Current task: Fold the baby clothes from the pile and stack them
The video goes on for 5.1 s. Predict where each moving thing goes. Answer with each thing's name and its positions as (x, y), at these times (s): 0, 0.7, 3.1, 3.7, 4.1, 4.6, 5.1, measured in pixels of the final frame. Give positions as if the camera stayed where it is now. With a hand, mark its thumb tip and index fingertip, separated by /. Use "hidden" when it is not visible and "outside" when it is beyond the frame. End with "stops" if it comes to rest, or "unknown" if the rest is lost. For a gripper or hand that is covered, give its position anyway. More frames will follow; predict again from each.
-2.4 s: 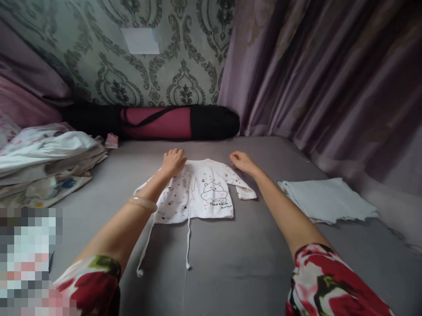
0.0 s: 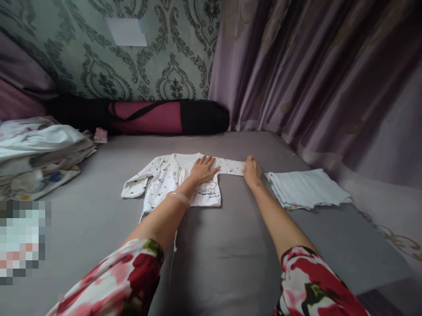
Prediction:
left hand: (218, 168)/(215, 159) (214, 171)/(214, 159) (135, 184)/(131, 186) (103, 179)/(110, 174) (118, 173)/(114, 175) (114, 167)/(113, 165) (106, 168)/(109, 167)
right hand: (247, 166)/(247, 161) (211, 162)/(211, 157) (160, 163)/(156, 158) (157, 165)/(158, 159) (157, 167)/(156, 159) (152, 169)/(158, 159) (146, 174)/(156, 158)

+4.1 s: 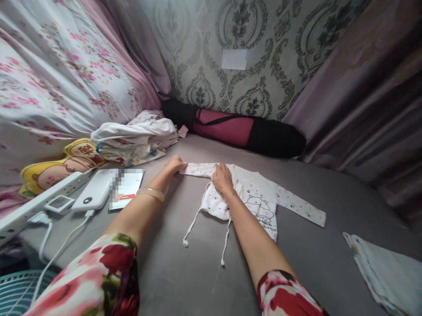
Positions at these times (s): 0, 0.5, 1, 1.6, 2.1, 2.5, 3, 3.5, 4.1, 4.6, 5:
left hand: (187, 166)/(183, 166) (186, 160)/(185, 158) (182, 159)/(182, 159) (198, 173)/(204, 165) (189, 167)/(192, 162) unknown
right hand: (216, 172)/(216, 164) (212, 172)/(217, 164) (206, 174)/(216, 163) (205, 174)/(216, 163) (210, 172)/(218, 161) (245, 188)/(244, 192) (234, 223)/(234, 211) (250, 209)/(247, 207) (244, 204)/(243, 205) (241, 205)/(243, 212) (239, 176)/(238, 179)

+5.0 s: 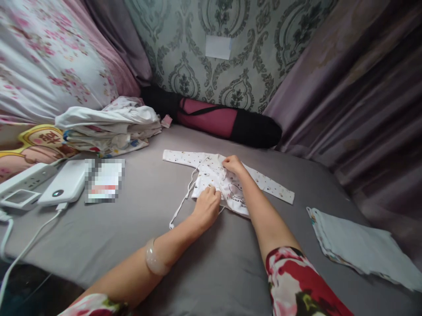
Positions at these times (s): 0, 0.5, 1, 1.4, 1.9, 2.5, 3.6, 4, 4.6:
left hand: (214, 201)/(218, 201) (216, 201)/(218, 201) (219, 203)/(219, 202) (205, 183)/(202, 185) (194, 184)/(191, 187) (205, 188)/(210, 185) (192, 194)/(186, 192) (182, 189)/(180, 191) (171, 180)/(172, 180)
right hand: (224, 164)/(223, 167) (221, 167)/(221, 167) (224, 162)/(225, 161) (225, 162)/(223, 162) (226, 163)/(223, 161) (210, 165)/(208, 161) (197, 181)/(202, 170) (196, 190)/(200, 178) (197, 207)/(199, 192)

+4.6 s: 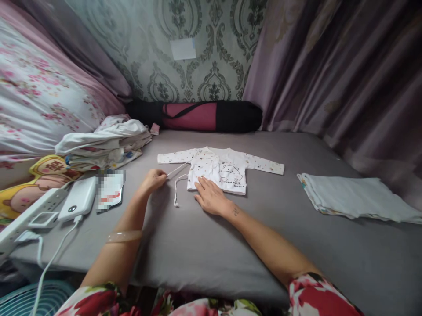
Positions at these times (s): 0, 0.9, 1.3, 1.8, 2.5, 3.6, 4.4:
left hand: (167, 179)/(169, 179) (178, 177)/(174, 178) (170, 186)/(166, 187) (202, 156)/(209, 152) (223, 158)/(220, 158) (221, 154)/(219, 155) (214, 178)/(208, 171)
right hand: (195, 196)/(195, 184) (195, 196)/(195, 184) (194, 196)/(195, 184) (208, 186)/(204, 186) (216, 184)/(215, 181) (210, 191)/(208, 186) (241, 194)/(243, 184)

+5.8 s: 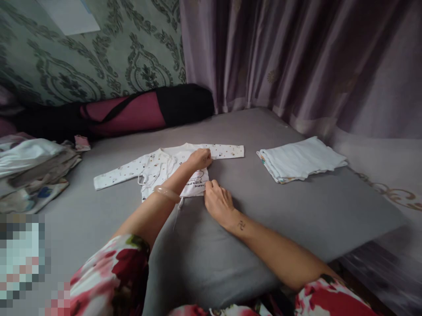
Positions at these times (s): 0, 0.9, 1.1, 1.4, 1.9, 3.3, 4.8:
left hand: (210, 160)/(210, 161) (210, 157)/(210, 158) (213, 157)/(211, 156) (196, 178)/(197, 178) (180, 188)/(175, 175) unknown
right hand: (210, 190)/(207, 190) (211, 199)/(205, 199) (214, 196)/(209, 199) (212, 193)/(211, 193) (191, 175)/(190, 165) (188, 142)/(190, 144) (161, 147)/(163, 147)

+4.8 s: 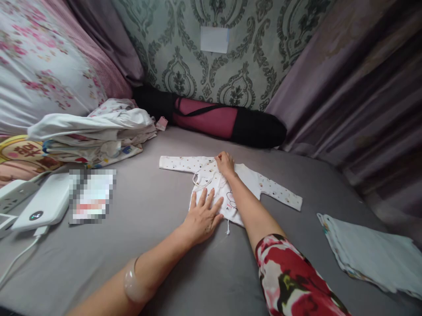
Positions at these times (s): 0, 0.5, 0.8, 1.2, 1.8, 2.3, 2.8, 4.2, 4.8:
left hand: (222, 216)/(223, 199) (216, 208)/(214, 193) (204, 190)/(207, 184) (185, 181)/(186, 184) (214, 206)/(213, 190) (217, 212)/(220, 198) (218, 208)/(220, 199) (262, 193)/(261, 180) (245, 166)/(242, 167)
right hand: (218, 157)/(218, 157) (207, 167)/(215, 159) (212, 161)/(215, 156) (217, 193)/(223, 179) (220, 204)/(225, 189) (233, 198)/(241, 187) (266, 182)/(264, 180) (297, 173)/(292, 172) (269, 163)/(264, 162)

